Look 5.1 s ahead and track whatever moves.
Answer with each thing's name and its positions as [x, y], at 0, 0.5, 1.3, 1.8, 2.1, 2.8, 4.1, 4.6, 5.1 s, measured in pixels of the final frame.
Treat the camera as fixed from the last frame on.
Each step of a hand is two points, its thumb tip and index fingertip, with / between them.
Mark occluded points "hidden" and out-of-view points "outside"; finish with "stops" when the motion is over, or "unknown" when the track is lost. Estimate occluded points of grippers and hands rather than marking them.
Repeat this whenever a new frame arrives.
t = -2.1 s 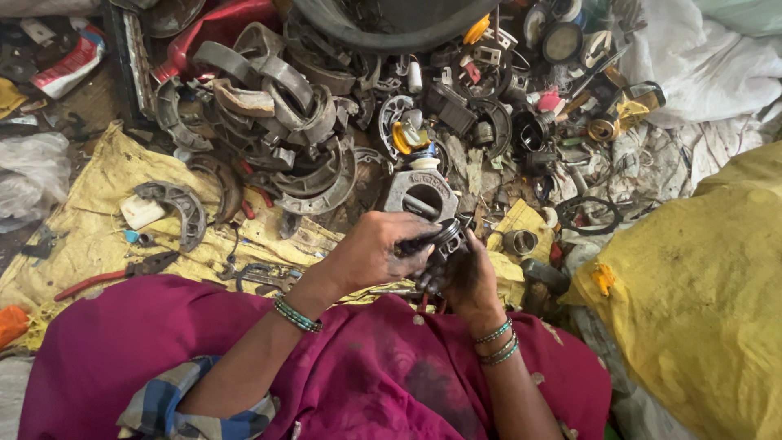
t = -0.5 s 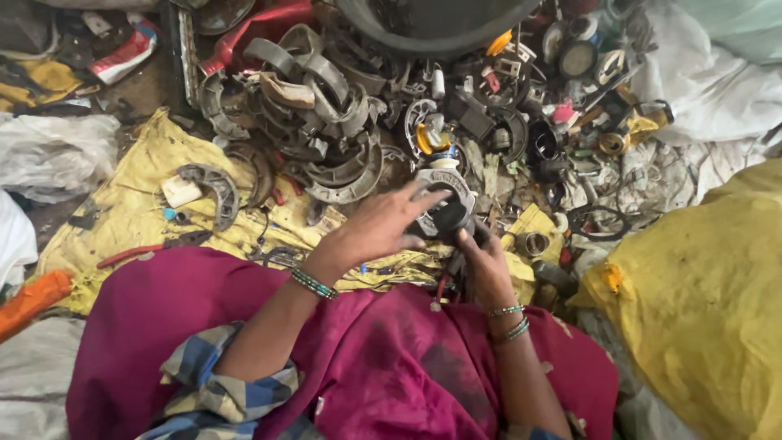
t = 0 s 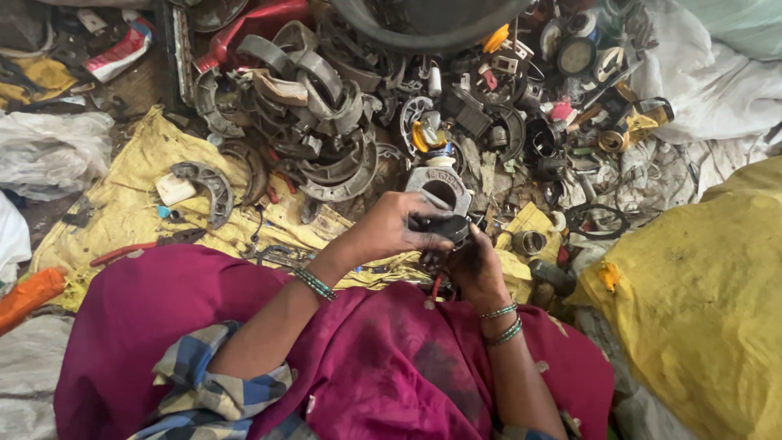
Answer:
dark metal piston: [445, 230] [438, 231] [274, 168] hidden hidden hidden hidden hidden hidden
grey grooved metal piston: [547, 169] [547, 169] [547, 169] [547, 169] [547, 169] [553, 173] [438, 212] [431, 210] [426, 205]
left hand: [447, 248]/[450, 216] [440, 252]/[447, 218] [287, 206]/[249, 102] unknown
right hand: [473, 226]/[443, 219] [470, 235]/[445, 230] [464, 208]/[449, 203] [402, 227]/[396, 219] [413, 210]/[413, 196] [541, 188]/[569, 155] [470, 214]/[450, 216] [445, 242]/[441, 214] [432, 252]/[445, 200]

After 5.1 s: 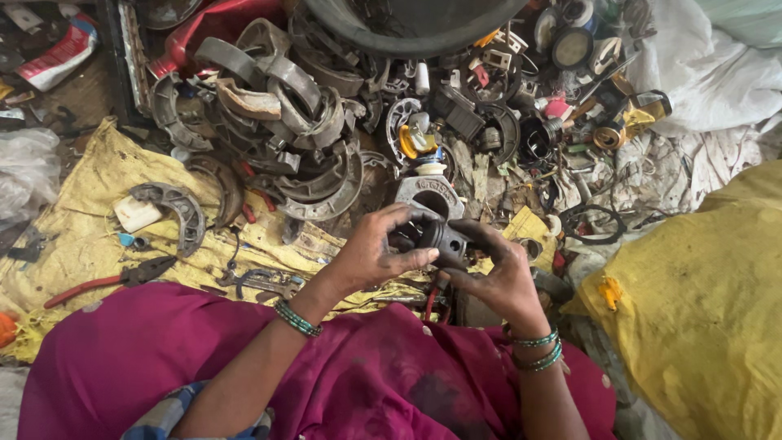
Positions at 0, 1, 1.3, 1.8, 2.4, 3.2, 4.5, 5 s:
grey grooved metal piston: [442, 242] [434, 248] [434, 261] [426, 253] [462, 231] [475, 237] [451, 245] [437, 246]
left hand: [434, 259]/[433, 224] [415, 221]/[413, 207] [409, 210]/[403, 196] [406, 205]/[400, 190] [406, 209]/[397, 188] [408, 213]/[398, 192] [430, 244]/[425, 252] [405, 232]/[419, 238]
right hand: [442, 276]/[453, 222] [458, 240]/[446, 230] [450, 253]/[443, 247] [427, 246]/[444, 237] [453, 238]/[484, 223] [442, 240]/[477, 219] [488, 246]/[455, 229] [451, 261]/[457, 226]

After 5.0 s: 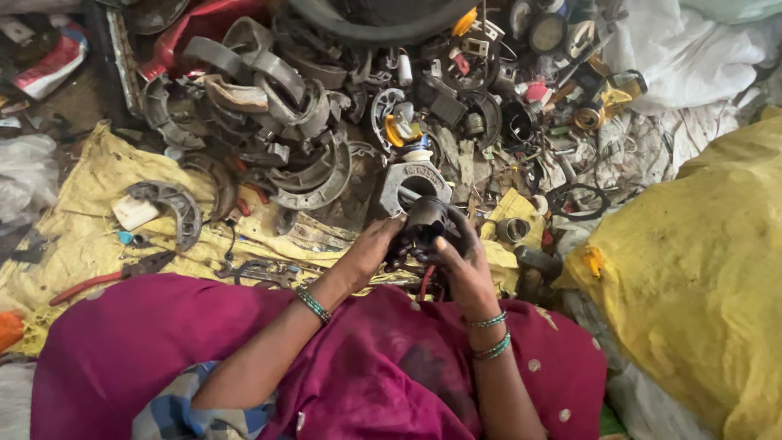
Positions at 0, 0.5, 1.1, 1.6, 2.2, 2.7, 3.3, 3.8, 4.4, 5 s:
grey grooved metal piston: [424, 225] [434, 226] [427, 220] [431, 228] [417, 240] [432, 223] [452, 201] [467, 191] [410, 229] [428, 235]
left hand: [395, 220]/[409, 225] [412, 227]/[405, 217] [404, 218]/[411, 207] [425, 240]/[425, 216] [393, 248]/[406, 227] [368, 219]/[367, 206] [360, 211]/[347, 190] [364, 212]/[352, 192] [368, 208]/[359, 186] [369, 206]/[362, 181]
right hand: [440, 240]/[444, 209] [435, 247]/[449, 213] [432, 239]/[443, 199] [435, 254]/[444, 219] [427, 261]/[425, 225] [428, 221]/[442, 207] [440, 212]/[469, 194] [456, 202]/[486, 181] [408, 224]/[439, 203] [417, 221]/[446, 202]

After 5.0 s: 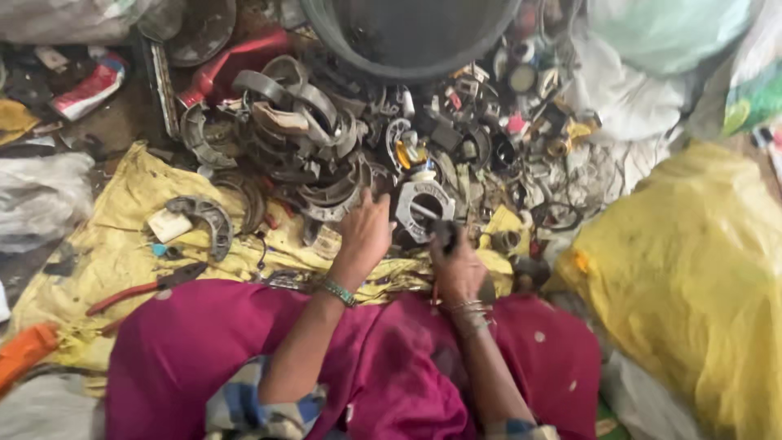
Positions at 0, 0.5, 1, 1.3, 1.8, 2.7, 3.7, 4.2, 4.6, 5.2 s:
grey grooved metal piston: [446, 237] [435, 248] [454, 233] [466, 235] [453, 234] [499, 210] [444, 234] [476, 207] [446, 231] [460, 221]
left hand: [392, 213]/[386, 191] [395, 222]/[387, 203] [458, 248]/[443, 249] [465, 257]/[451, 261] [448, 247]/[432, 255] [391, 215]/[380, 215] [391, 218]/[386, 218] [387, 217]/[384, 218] [390, 215]/[388, 214] [453, 219]/[437, 226]
right hand: [436, 225]/[460, 208] [427, 240]/[446, 226] [473, 231]/[457, 221] [461, 236]/[462, 225] [464, 235]/[451, 226] [465, 222]/[496, 199] [440, 242]/[463, 216] [460, 224]/[490, 198] [435, 229]/[460, 201] [486, 222]/[465, 218]

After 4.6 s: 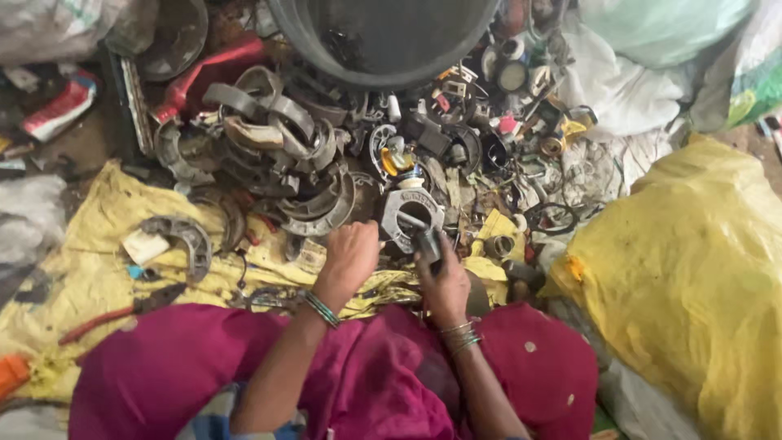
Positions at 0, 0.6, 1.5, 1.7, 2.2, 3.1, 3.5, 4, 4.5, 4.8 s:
grey grooved metal piston: [429, 246] [443, 235] [450, 231] [453, 231] [441, 237] [425, 221] [432, 227] [437, 241] stops
left hand: [372, 230]/[370, 229] [433, 236]/[418, 242] [429, 237]/[423, 218] [431, 247]/[446, 230] [425, 252]/[433, 236] [415, 226]/[419, 224] [427, 234]/[426, 234] [446, 248]/[431, 222] [439, 241]/[427, 212] [432, 236]/[423, 204]
right hand: [418, 244]/[442, 215] [471, 235]/[449, 231] [468, 246]/[453, 224] [468, 246]/[454, 222] [441, 257]/[444, 228] [448, 246]/[450, 219] [441, 251]/[447, 219] [459, 245]/[450, 236] stops

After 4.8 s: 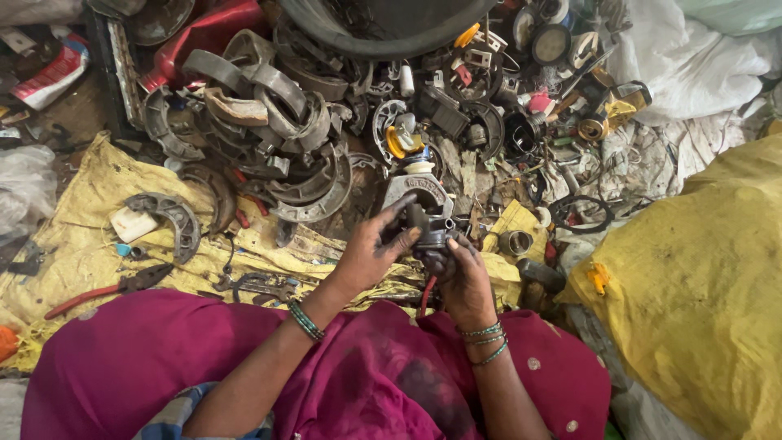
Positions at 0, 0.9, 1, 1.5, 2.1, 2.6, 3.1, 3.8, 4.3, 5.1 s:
grey grooved metal piston: [429, 232] [436, 236] [436, 235] [439, 237] [434, 245] [432, 249] [434, 250] [429, 246] [435, 247] [434, 256]
left hand: [419, 234]/[414, 196] [416, 237]/[420, 216] [415, 236]/[420, 218] [432, 255]/[427, 215] [434, 272]/[424, 221] [431, 263]/[419, 225] [428, 260]/[428, 221] [423, 249]/[420, 223] [426, 253]/[427, 220] [431, 268]/[428, 230]
right hand: [453, 241]/[442, 233] [442, 242]/[441, 227] [444, 246]/[449, 219] [455, 244]/[452, 223] [466, 236]/[447, 236] [456, 239]/[440, 230] [461, 234]/[442, 239] [449, 246]/[440, 231] [461, 235]/[443, 242] [460, 233]/[439, 257]

